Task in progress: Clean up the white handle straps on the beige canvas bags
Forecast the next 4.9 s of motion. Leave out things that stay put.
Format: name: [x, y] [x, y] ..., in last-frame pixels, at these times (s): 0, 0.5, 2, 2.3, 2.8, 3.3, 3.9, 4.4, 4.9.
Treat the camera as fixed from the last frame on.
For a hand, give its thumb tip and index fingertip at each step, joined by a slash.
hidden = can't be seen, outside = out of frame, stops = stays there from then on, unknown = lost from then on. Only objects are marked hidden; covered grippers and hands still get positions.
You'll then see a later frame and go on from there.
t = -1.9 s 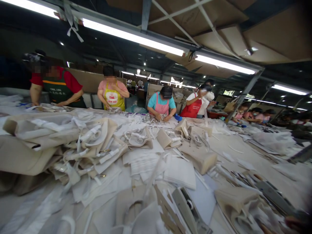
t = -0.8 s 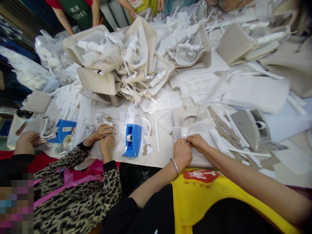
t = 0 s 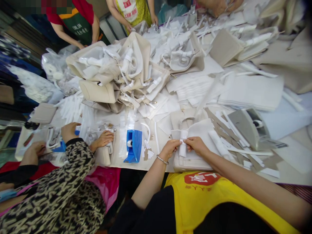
beige bag with white-wrapped handles: [192, 136] [193, 136] [201, 139] [201, 140] [198, 140] [192, 139] [192, 139] [193, 134] [191, 140]
right hand: [183, 141]/[186, 145] [184, 141]/[185, 144] [307, 147]/[306, 149] [287, 152]/[283, 152] [217, 149]/[216, 150] [185, 143]/[188, 146] [185, 143]/[190, 146] [184, 142]/[188, 144] [187, 143]/[191, 146]

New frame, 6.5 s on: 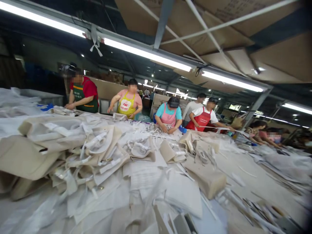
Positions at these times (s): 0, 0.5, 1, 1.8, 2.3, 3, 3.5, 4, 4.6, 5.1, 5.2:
beige bag with white-wrapped handles: [136, 224] [141, 233] outside outside outside outside stops
long beige strap in translucent sleeve: [156, 192] [156, 192] [156, 192] [156, 192] [156, 199] [146, 214] [149, 211] [163, 201] [181, 194] [179, 212] [182, 210]
right hand: [171, 227]/[171, 230] outside/[146, 228] outside outside [155, 201]/[156, 204] [149, 197]/[147, 192] [154, 194]/[151, 190] [178, 175]/[174, 169] [195, 193]/[184, 181] [198, 205]/[188, 194] [204, 200]/[197, 192]

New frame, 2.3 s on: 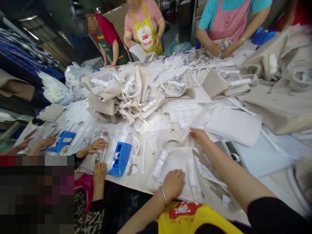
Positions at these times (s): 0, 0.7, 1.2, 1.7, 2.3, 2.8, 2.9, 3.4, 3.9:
long beige strap in translucent sleeve: [193, 127] [183, 135] [184, 133] [199, 128] [219, 125] [211, 141] [217, 140] [240, 129] [230, 132]
left hand: [186, 181]/[187, 174] [180, 147]/[179, 147] [180, 146]/[178, 145] [178, 145]/[176, 144] [189, 143]/[187, 132] [192, 158]/[192, 163] [188, 161]/[187, 166] [187, 165]/[192, 150] [222, 148]/[231, 142]
right hand: [190, 128]/[191, 130] [181, 125]/[180, 122] [185, 124]/[184, 121] [218, 105]/[214, 99] [238, 125]/[221, 111] [239, 137]/[224, 125] [256, 133]/[246, 123] [262, 135]/[258, 127] [222, 145]/[215, 131]

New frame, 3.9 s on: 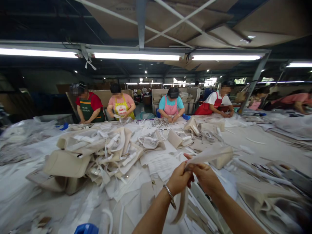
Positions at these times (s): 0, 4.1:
long beige strap in translucent sleeve: [193, 164] [177, 204]
left hand: [192, 171]/[194, 167] [179, 203]/[185, 218]
right hand: [190, 166]/[185, 161] [187, 213]/[178, 205]

